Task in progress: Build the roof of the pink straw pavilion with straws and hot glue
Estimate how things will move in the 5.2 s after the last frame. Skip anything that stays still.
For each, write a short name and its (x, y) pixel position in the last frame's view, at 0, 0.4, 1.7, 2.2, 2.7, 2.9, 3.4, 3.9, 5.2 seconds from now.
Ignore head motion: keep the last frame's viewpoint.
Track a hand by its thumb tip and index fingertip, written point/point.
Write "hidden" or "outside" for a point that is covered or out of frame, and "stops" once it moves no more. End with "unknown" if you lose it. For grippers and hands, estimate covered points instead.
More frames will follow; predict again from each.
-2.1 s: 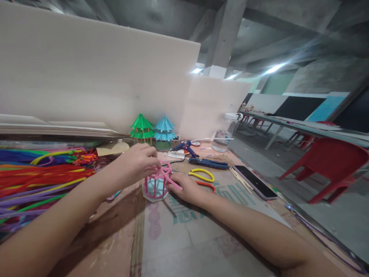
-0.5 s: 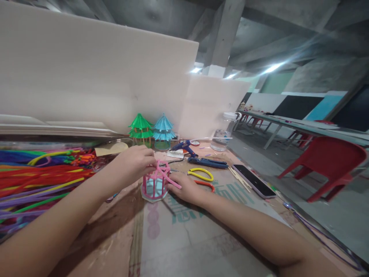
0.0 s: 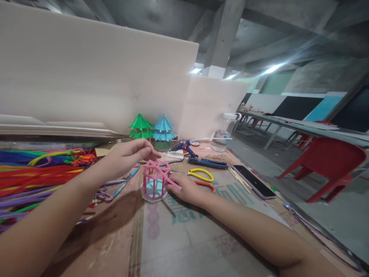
pink straw piece: (174, 183) (174, 183) (174, 194) (175, 193) (175, 204) (171, 206) (171, 209) (170, 210) (166, 205)
left hand: (154, 149)/(153, 156) (142, 136)/(135, 149) (155, 164)/(153, 169) (151, 153)/(149, 159) (158, 165)/(148, 172) (159, 171)/(150, 178) (162, 166)/(157, 161) (159, 166)/(159, 171) (158, 171)/(145, 182)

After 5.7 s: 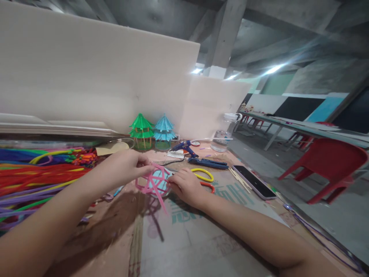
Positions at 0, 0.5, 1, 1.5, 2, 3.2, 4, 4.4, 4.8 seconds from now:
pink straw pavilion frame: (154, 181) (154, 181) (154, 181) (154, 181) (153, 180) (156, 179) (158, 175) (160, 175) (161, 177)
pink straw piece: (162, 204) (164, 205) (165, 205) (165, 206) (164, 205) (163, 204) (169, 189) (173, 179) (173, 179)
left hand: (157, 167)/(144, 177) (155, 160)/(148, 162) (151, 156)/(150, 157) (149, 164)/(149, 168) (150, 152)/(145, 161) (153, 165)/(147, 170) (155, 152)/(144, 161) (147, 154)/(149, 157) (167, 169)/(164, 167)

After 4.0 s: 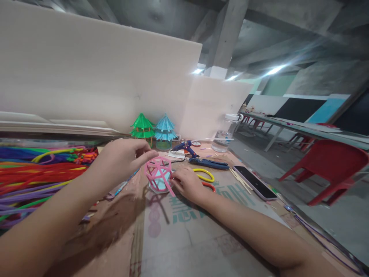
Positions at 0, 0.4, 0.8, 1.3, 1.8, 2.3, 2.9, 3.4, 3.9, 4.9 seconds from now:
pink straw pavilion frame: (159, 175) (161, 174) (162, 176) (162, 177) (163, 177) (163, 178) (162, 172) (162, 166) (152, 147) (158, 155)
scissors with yellow and orange handles: (204, 179) (204, 179) (204, 179) (204, 179) (204, 179) (204, 179) (204, 179) (204, 179) (195, 181) (203, 150)
pink straw piece: (170, 189) (174, 179) (174, 179) (174, 179) (175, 179) (174, 179) (175, 170) (179, 162) (177, 153) (172, 131)
left hand: (156, 152)/(146, 160) (149, 154)/(150, 156) (168, 168)/(165, 167) (169, 169)/(167, 170) (167, 169)/(168, 170) (167, 169)/(166, 170) (164, 176)/(163, 146) (166, 168)/(163, 153) (153, 145)/(153, 134) (164, 148)/(160, 145)
right hand: (169, 180)/(169, 181) (170, 181)/(170, 183) (170, 181)/(170, 183) (170, 182)/(171, 184) (170, 182)/(171, 184) (169, 182)/(171, 184) (170, 178)/(171, 182) (178, 172)/(176, 171) (198, 184)/(183, 175) (191, 153)/(192, 145)

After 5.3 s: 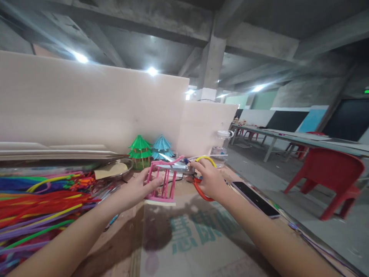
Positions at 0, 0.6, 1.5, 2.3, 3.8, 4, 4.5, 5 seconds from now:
pink straw pavilion frame: (162, 185) (164, 186) (160, 191) (166, 199) (166, 207) stops
scissors with yellow and orange handles: (195, 172) (195, 174) (197, 177) (191, 200) hidden hidden (193, 206) (193, 206)
pink straw piece: (178, 159) (181, 162) hidden hidden hidden hidden (176, 164) (166, 184)
left hand: (162, 178)/(159, 169) (164, 180)/(162, 168) (163, 197)/(163, 173) (153, 206)/(158, 197) (144, 175)/(146, 171) (147, 177)/(148, 174) (164, 200)/(165, 174) (162, 187)/(164, 190)
right hand: (187, 175)/(186, 167) (185, 177)/(185, 168) (186, 177)/(187, 171) (186, 199)/(179, 186) (155, 179)/(157, 175) (153, 178)/(155, 175) (176, 165)/(172, 165) (171, 186)/(169, 189)

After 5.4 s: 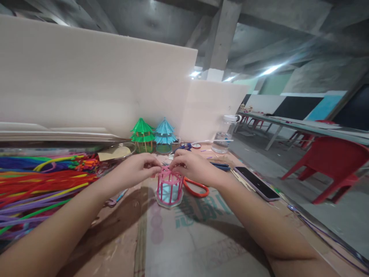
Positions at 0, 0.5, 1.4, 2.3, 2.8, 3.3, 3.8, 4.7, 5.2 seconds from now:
pink straw piece: (166, 167) (165, 165) (162, 159) (219, 179) (219, 179) (219, 179) (219, 179) (219, 179) hidden
short pink straw piece: hidden hidden (166, 154) (215, 178) (215, 178) (215, 178) (215, 178) (215, 178) hidden
longer pink straw piece: hidden hidden hidden hidden hidden hidden hidden (186, 138) (220, 192)
left hand: (161, 167)/(161, 172) (136, 171)/(135, 175) (169, 162)/(164, 168) (73, 194)/(80, 200) (45, 218)/(54, 220) (53, 217)/(63, 219) (89, 179)/(87, 184) (175, 152)/(167, 142) (172, 183)/(173, 159)
right hand: (174, 168)/(170, 172) (187, 156)/(185, 159) (163, 166)/(166, 164) (209, 157)/(209, 161) (206, 159)/(203, 157) (204, 160)/(200, 158) (203, 157)/(201, 158) (197, 147)/(193, 153) (195, 153)/(194, 154)

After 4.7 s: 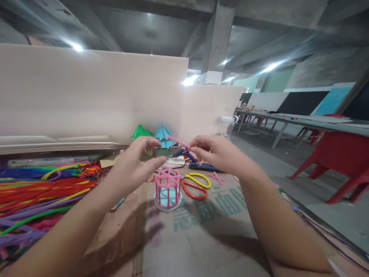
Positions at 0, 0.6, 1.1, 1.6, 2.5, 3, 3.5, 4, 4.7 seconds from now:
pink straw pavilion frame: (168, 189) (168, 186) (166, 185) (163, 183) (158, 179) stops
blue hot glue gun: (183, 153) (183, 153) (183, 152) (190, 141) (171, 171) (166, 159) (172, 172) (174, 174) (176, 177)
longer pink straw piece: (179, 142) (219, 194) (219, 194) (219, 194) (219, 194) (219, 194) hidden hidden hidden
left hand: (167, 157)/(161, 148) (169, 187)/(170, 163) (167, 187)/(170, 167) unknown
right hand: (189, 151)/(187, 156) (193, 156)/(193, 157) (182, 158)/(184, 155) (186, 148)/(185, 149) (171, 179)/(186, 178) (165, 169)/(174, 170) (173, 179)/(182, 179) unknown

